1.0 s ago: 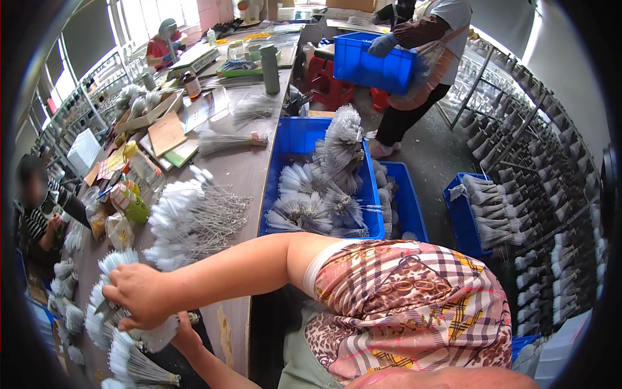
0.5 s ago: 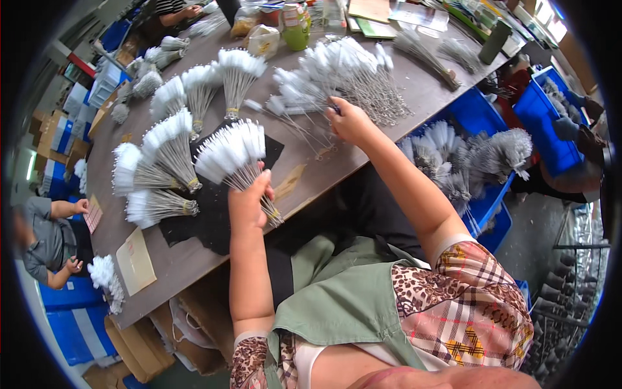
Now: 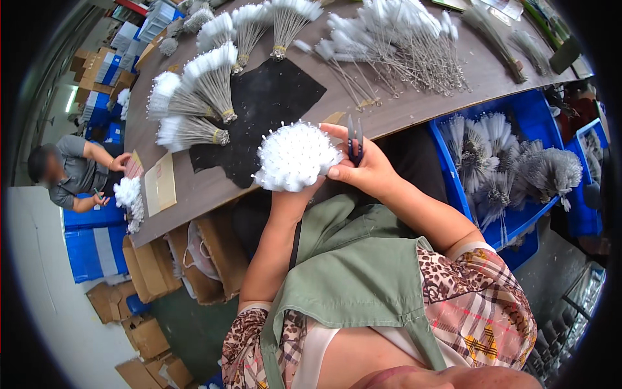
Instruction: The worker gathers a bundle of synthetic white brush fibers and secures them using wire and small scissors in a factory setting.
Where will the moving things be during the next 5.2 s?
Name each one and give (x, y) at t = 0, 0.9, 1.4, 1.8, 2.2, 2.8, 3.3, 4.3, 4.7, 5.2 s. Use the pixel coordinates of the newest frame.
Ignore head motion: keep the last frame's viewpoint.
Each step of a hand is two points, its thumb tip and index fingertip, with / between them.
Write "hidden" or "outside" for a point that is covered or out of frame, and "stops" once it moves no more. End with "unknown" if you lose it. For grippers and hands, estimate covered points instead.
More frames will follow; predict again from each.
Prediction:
bundle of white wire brushes: (294, 158) (310, 186) (315, 206) (318, 214) (322, 215) (326, 226) (315, 228) (317, 214) (322, 220) (327, 220)
small blue-handled scissors: (355, 141) (364, 167) (375, 175) (365, 179) (365, 179) (362, 206) (340, 177) (371, 156) (361, 178) (345, 188)
left hand: (322, 176)/(309, 151) (332, 194)/(324, 172) (327, 197)/(322, 181) (308, 200)/(304, 191) (312, 205)/(303, 195) (308, 221)/(305, 209) (298, 219)/(293, 206) (327, 220)/(331, 199) (316, 220)/(318, 205) (321, 228)/(320, 211)
right hand: (326, 174)/(322, 129) (337, 194)/(336, 162) (350, 193)/(352, 191) (349, 194)/(348, 193) (346, 195)/(349, 194) (366, 193)/(362, 185) (325, 187)/(330, 182) (349, 177)/(354, 176) (351, 198)/(348, 191) (349, 200)/(349, 191)

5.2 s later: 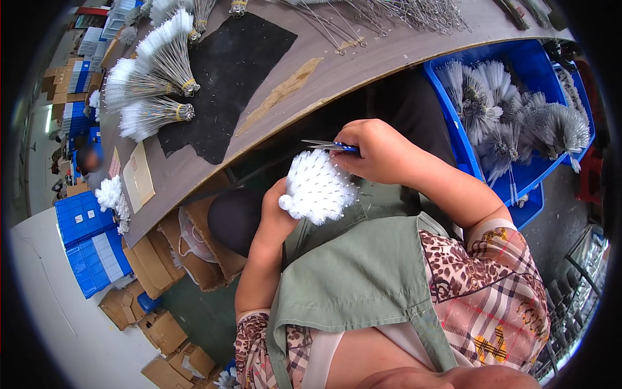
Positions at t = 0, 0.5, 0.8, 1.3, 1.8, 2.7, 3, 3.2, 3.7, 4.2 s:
bundle of white wire brushes: (317, 187) (320, 181) (311, 184) (324, 195) (329, 192) (313, 166) (270, 159) (308, 135) (279, 160) (274, 167)
small blue-handled scissors: (333, 147) (342, 143) (360, 125) (361, 141) (365, 148) outside (315, 28) (312, 53) (304, 126) (301, 139)
left hand: (311, 196)/(308, 177) (310, 202)/(310, 184) (280, 198)/(289, 174) (295, 209)/(301, 184) (304, 215)/(306, 187) (316, 194)/(306, 173) (298, 177)/(293, 164) (325, 167)/(316, 151) (322, 188)/(274, 173) (306, 169)/(293, 153)
right hand: (339, 161)/(339, 150) (350, 147)/(348, 136) (339, 157)/(334, 146) (335, 166)/(336, 158) (332, 158)/(339, 152) outside (307, 40)/(302, 46) (355, 114)/(343, 108) (316, 150)/(281, 113) (293, 187)/(274, 141)

